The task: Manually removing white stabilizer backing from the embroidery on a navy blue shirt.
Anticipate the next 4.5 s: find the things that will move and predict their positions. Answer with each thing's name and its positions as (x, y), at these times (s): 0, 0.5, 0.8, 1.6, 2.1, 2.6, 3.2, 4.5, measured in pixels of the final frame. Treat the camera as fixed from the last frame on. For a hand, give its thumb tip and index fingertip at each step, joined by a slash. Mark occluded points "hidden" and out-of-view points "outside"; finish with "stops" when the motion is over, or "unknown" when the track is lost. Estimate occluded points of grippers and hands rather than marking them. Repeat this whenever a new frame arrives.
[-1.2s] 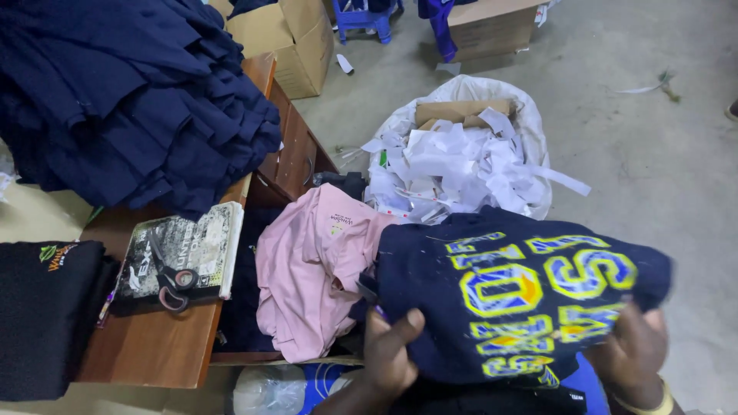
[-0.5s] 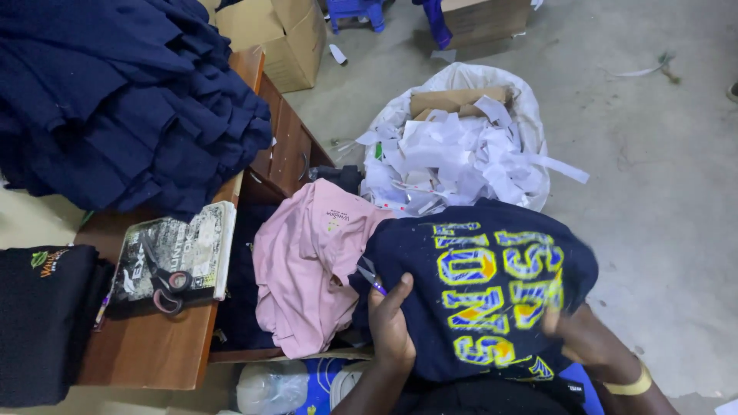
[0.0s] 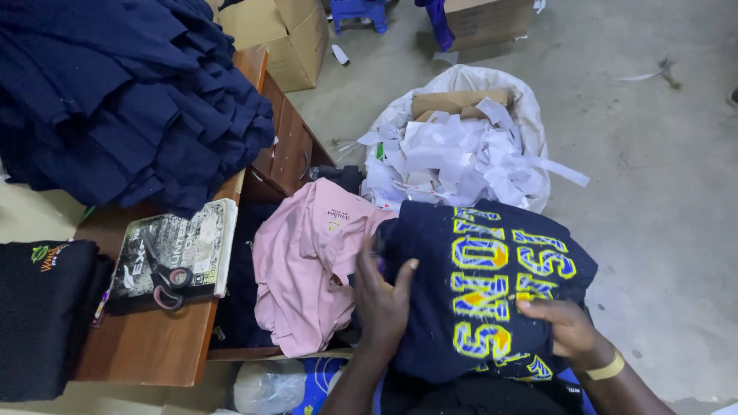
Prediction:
navy shirt with yellow embroidered letters: (484, 288) (479, 284) (482, 283) (484, 284) (484, 286) (481, 283) (481, 288) (481, 271)
small purple thread snips: (376, 261) (400, 261) (453, 313) (461, 316) (462, 315) (452, 316) (460, 319) (451, 335)
left hand: (409, 265)/(380, 241) (413, 279)/(410, 244) (452, 317)/(449, 298) (457, 323)/(458, 305) (458, 318)/(458, 303) (452, 319)/(449, 300) (447, 320)/(451, 307) (463, 337)/(449, 312)
right hand: (520, 306)/(499, 281) (514, 300)/(501, 290) (521, 298)/(506, 283) (521, 300)/(509, 269) (522, 303)/(508, 272) (529, 304)/(505, 276) (535, 312)/(512, 274) (539, 312)/(530, 279)

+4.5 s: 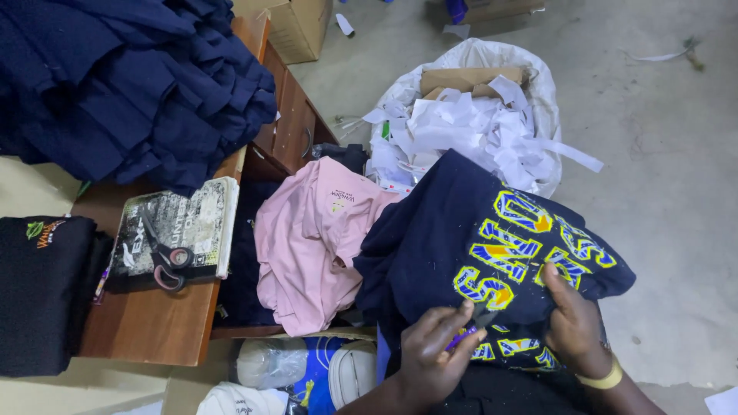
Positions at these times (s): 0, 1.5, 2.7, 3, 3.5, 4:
small purple thread snips: (470, 329) (470, 313) (469, 312) (463, 310) (478, 316) (484, 314)
left hand: (483, 331)/(470, 305) (468, 318)/(471, 303) (472, 313)/(465, 299) (469, 319)/(468, 302) stops
right hand: (553, 303)/(548, 270) (545, 302)/(545, 271) (535, 308)/(548, 279) (553, 320)/(540, 280) (536, 304)/(532, 280) (543, 286)/(526, 271)

